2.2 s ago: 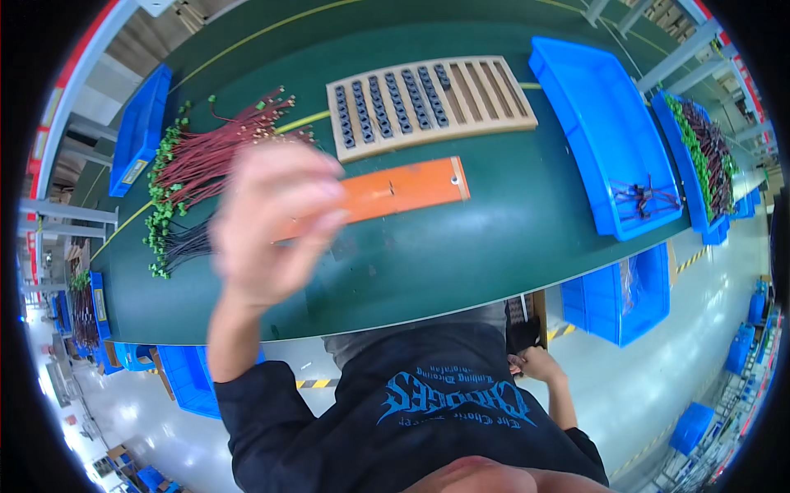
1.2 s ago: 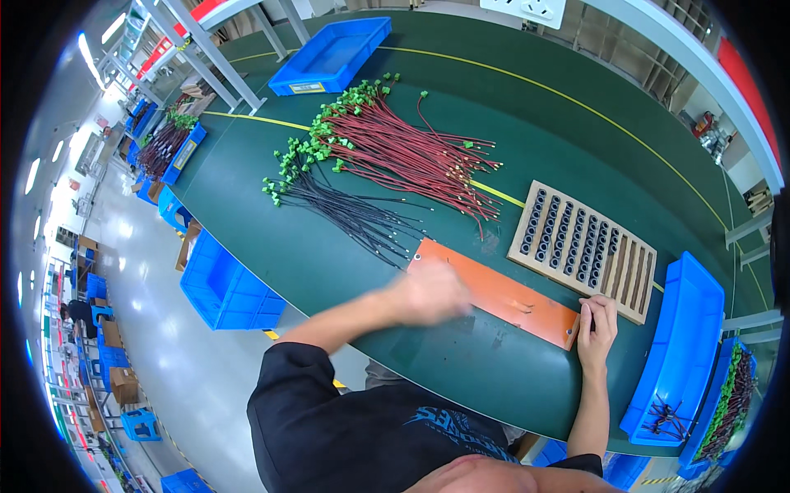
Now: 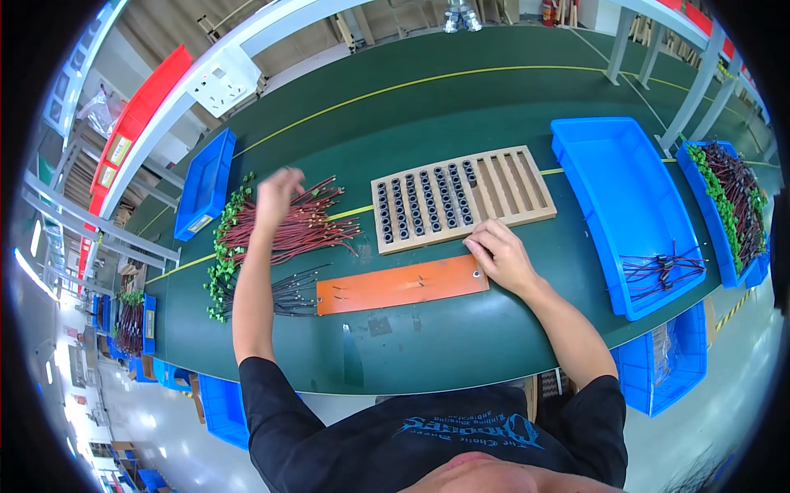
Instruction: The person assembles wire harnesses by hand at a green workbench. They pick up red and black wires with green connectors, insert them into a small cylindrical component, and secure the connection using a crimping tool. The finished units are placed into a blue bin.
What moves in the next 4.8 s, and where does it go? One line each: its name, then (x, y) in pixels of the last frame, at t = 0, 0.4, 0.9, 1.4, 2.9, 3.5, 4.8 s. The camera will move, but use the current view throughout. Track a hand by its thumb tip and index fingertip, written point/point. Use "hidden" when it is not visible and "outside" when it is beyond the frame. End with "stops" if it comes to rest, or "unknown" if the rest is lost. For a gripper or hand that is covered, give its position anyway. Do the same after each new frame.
black cylindrical ferrite core: (472, 180) (472, 180) (472, 180) (470, 179) (459, 250) (429, 276) (404, 299)
red wire with green connector: (296, 201) (286, 152) (227, 264) (229, 306) (374, 316) (359, 325) (389, 310)
black wire with green connector: hidden hidden hidden (266, 288) (361, 328) (352, 331) (390, 312)
left hand: (296, 178)/(300, 179) (213, 146)/(219, 140) (226, 270)/(232, 260) (270, 286)/(270, 283) (425, 298)/(427, 305) (406, 298)/(411, 296) (398, 314)/(400, 309)
right hand: (471, 245)/(474, 243) (474, 185)/(481, 174) (480, 173)/(488, 172) (475, 177)/(483, 171) (473, 249)/(468, 238) (441, 280)/(439, 264) (421, 300)/(407, 285)

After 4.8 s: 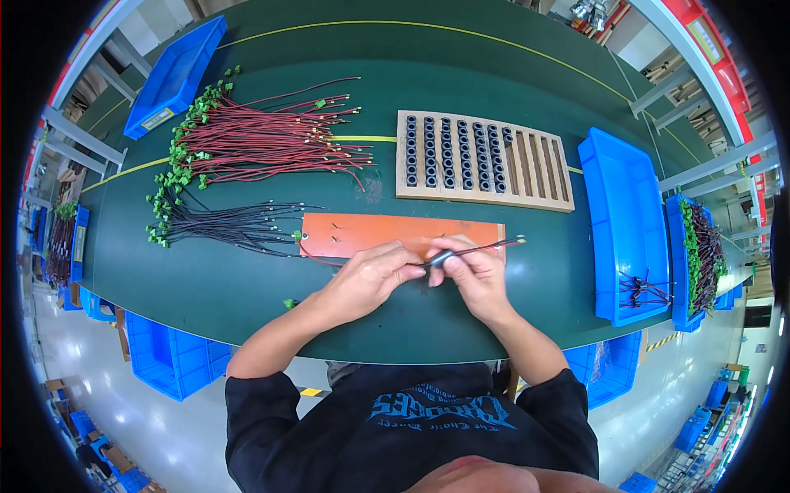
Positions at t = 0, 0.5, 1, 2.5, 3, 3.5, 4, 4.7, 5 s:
black cylindrical ferrite core: (441, 258) (429, 248) (411, 217) (390, 235) (391, 231) (394, 229) stops
red wire with green connector: (405, 265) (448, 246) (438, 224) (418, 230) (420, 229) (445, 234) (440, 228) stops
black wire with green connector: (405, 267) (448, 244) (434, 224) (430, 244) (434, 244) (436, 239) (437, 234) (444, 233) (446, 236)
left hand: (415, 271)/(416, 266) (387, 264)/(386, 255) (338, 277)/(347, 226) (308, 221)/(318, 210) (311, 228)/(317, 210) (322, 232)/(325, 210) (321, 230)/(319, 211) (331, 264)/(328, 242) (319, 245)/(319, 231)
right hand: (448, 261)/(433, 240) (434, 253)/(419, 228) (425, 217)/(406, 199) (396, 232)/(382, 227) (398, 230)/(384, 223) (396, 231)/(384, 220) (398, 227)/(387, 218) stops

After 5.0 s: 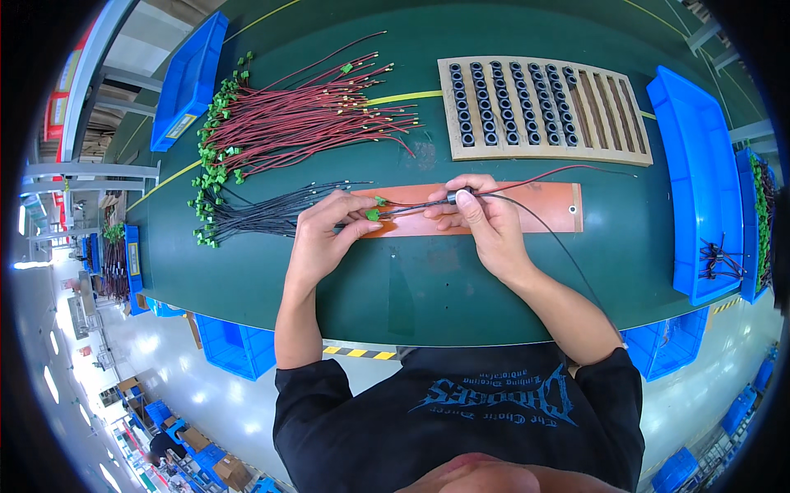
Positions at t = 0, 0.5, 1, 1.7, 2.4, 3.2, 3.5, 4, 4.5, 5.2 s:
black cylindrical ferrite core: (458, 196) (457, 199) (450, 200) (439, 201) (467, 194) (499, 188) (501, 186) (502, 192) (498, 198) (481, 206)
red wire with green connector: (504, 189) (501, 189) (473, 186) (387, 165) (424, 203) (485, 172) (489, 177) (503, 192) (502, 196) (469, 191)
black wire with green connector: (515, 202) (496, 178) (469, 187) (392, 169) (424, 208) (487, 176) (490, 180) (503, 193) (502, 197) (467, 195)
left hand: (373, 224)/(371, 209) (375, 222)/(376, 213) (380, 218)/(381, 191) (312, 142)/(315, 115) (449, 176)/(452, 163) (469, 189)/(462, 185) (474, 200)/(469, 198) (484, 210)/(481, 206) (486, 211)/(478, 211) (489, 223)/(474, 189)
right hand: (462, 194)/(447, 186) (462, 195)/(447, 191) (447, 202)/(439, 192) (434, 207)/(432, 207) (449, 234)/(453, 214) (507, 179)/(513, 180) (508, 179)/(515, 181) (507, 186)/(519, 186) (496, 198)/(503, 175) (513, 191)/(512, 191)

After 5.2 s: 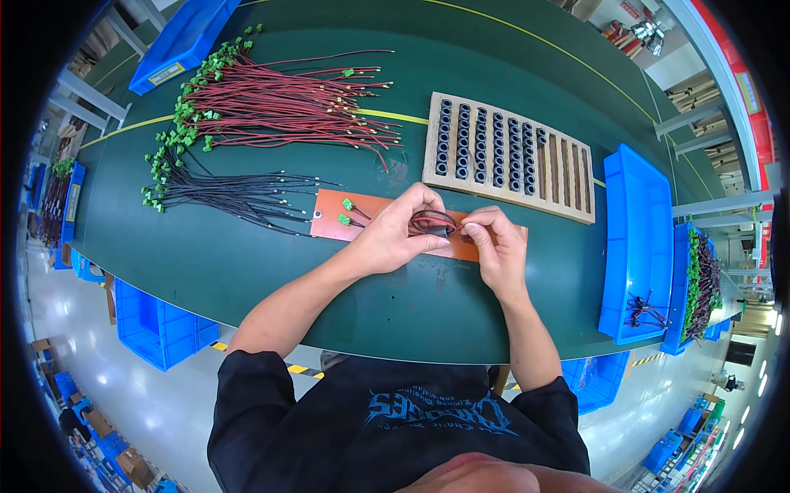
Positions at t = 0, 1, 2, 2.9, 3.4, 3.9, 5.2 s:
black cylindrical ferrite core: (439, 230) (457, 235) (462, 233) (458, 236) (434, 238) (435, 234) (452, 234)
red wire with green connector: (431, 214) (468, 230) (473, 230) (469, 232) (443, 237) (445, 235) (459, 235)
black wire with green connector: (428, 218) (467, 232) (472, 232) (468, 234) (442, 239) (444, 237) (458, 237)
left hand: (443, 247)/(436, 214) (455, 234)/(453, 236) (461, 232)/(460, 236) (458, 234)/(457, 237) (444, 209)/(444, 213) (426, 242)/(427, 235) (458, 238)/(465, 218)
right hand: (470, 223)/(469, 223) (486, 229)/(478, 227) (485, 226)/(471, 227) (482, 224)/(473, 229) (481, 227)/(488, 233) (481, 232)/(492, 242) (499, 239)/(511, 250)

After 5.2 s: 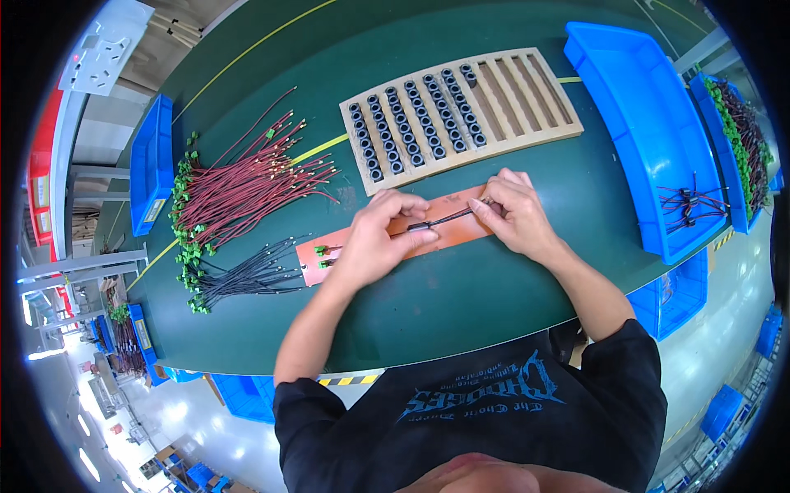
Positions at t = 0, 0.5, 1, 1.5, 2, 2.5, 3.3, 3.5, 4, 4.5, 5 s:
black cylindrical ferrite core: (418, 228) (417, 233) (422, 228) (403, 202) (387, 194) (395, 180) (414, 188) (596, 125) (693, 199) stops
red wire with green connector: (428, 224) (425, 228) (423, 226) (408, 207) (384, 202) (413, 180) (415, 191) (628, 137) (689, 201) (697, 205) hidden
black wire with green connector: (428, 227) (425, 231) (424, 229) (408, 209) (386, 201) (414, 179) (415, 193) (622, 141) (690, 204) (695, 206) hidden
red wire with green connector: hidden hidden hidden hidden hidden hidden hidden hidden (241, 135) (206, 155) (212, 271)
left hand: (427, 229)/(424, 206) (472, 223)/(464, 224) (479, 208)/(473, 210) (408, 207)/(418, 211) (398, 203)/(407, 176) (404, 187)/(416, 174) (411, 211)/(436, 201) (412, 245)/(415, 212) (249, 149)/(253, 134) (217, 152)/(218, 146) (241, 269)/(240, 262)
right hand: (475, 205)/(494, 210) (476, 208)/(492, 214) (483, 196)/(498, 204) (459, 165)/(469, 168) (388, 92)/(392, 108) (414, 77)/(423, 95) (399, 165)/(411, 172) (621, 87)/(582, 113) (707, 171)/(712, 179) (493, 102)/(491, 91) (479, 74)/(480, 69)

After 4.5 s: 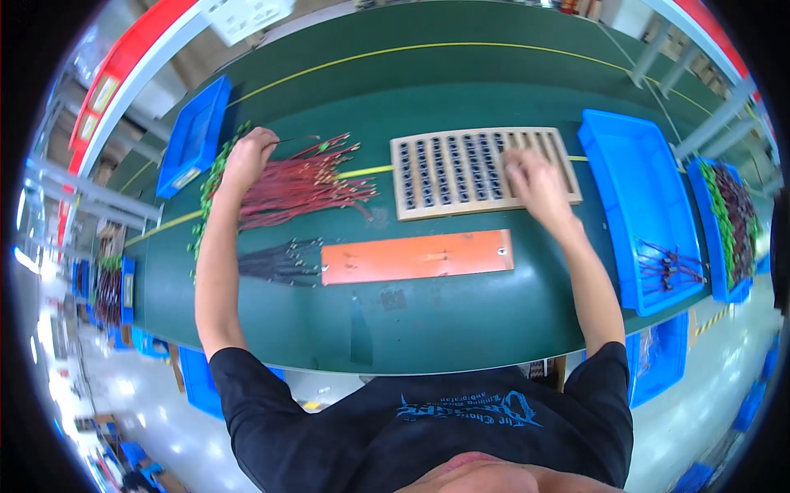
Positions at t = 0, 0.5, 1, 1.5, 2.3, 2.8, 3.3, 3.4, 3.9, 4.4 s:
black cylindrical ferrite core: (501, 147) (505, 144) (516, 140) (518, 143) (508, 216) (492, 226) (506, 223) (467, 247) (416, 261) (393, 252)
red wire with green connector: (263, 143) (231, 249) (221, 232) (164, 216) (395, 260) (403, 266) (432, 246) (452, 252) (438, 252) (412, 249)
black wire with green connector: hidden (259, 252) (226, 246) (161, 242) (394, 264) (403, 269) (432, 249) (451, 255) (442, 251) (414, 249)
left hand: (274, 145)/(276, 140) (259, 256)/(260, 250) (230, 238)/(230, 228) (122, 218)/(120, 209) (416, 260)/(422, 255) (424, 266)/(428, 261) (391, 263)/(389, 263) (403, 276)/(403, 275) (374, 286)/(379, 267) (335, 261)/(334, 244)
right hand: (515, 168)/(515, 159) (508, 144)/(510, 141) (525, 133)/(521, 127) (524, 132)/(521, 128) (511, 218)/(506, 204) (498, 224)/(490, 207) (514, 224)/(500, 210) (473, 249)/(456, 239) (420, 262)/(405, 256) (401, 253)/(389, 242)

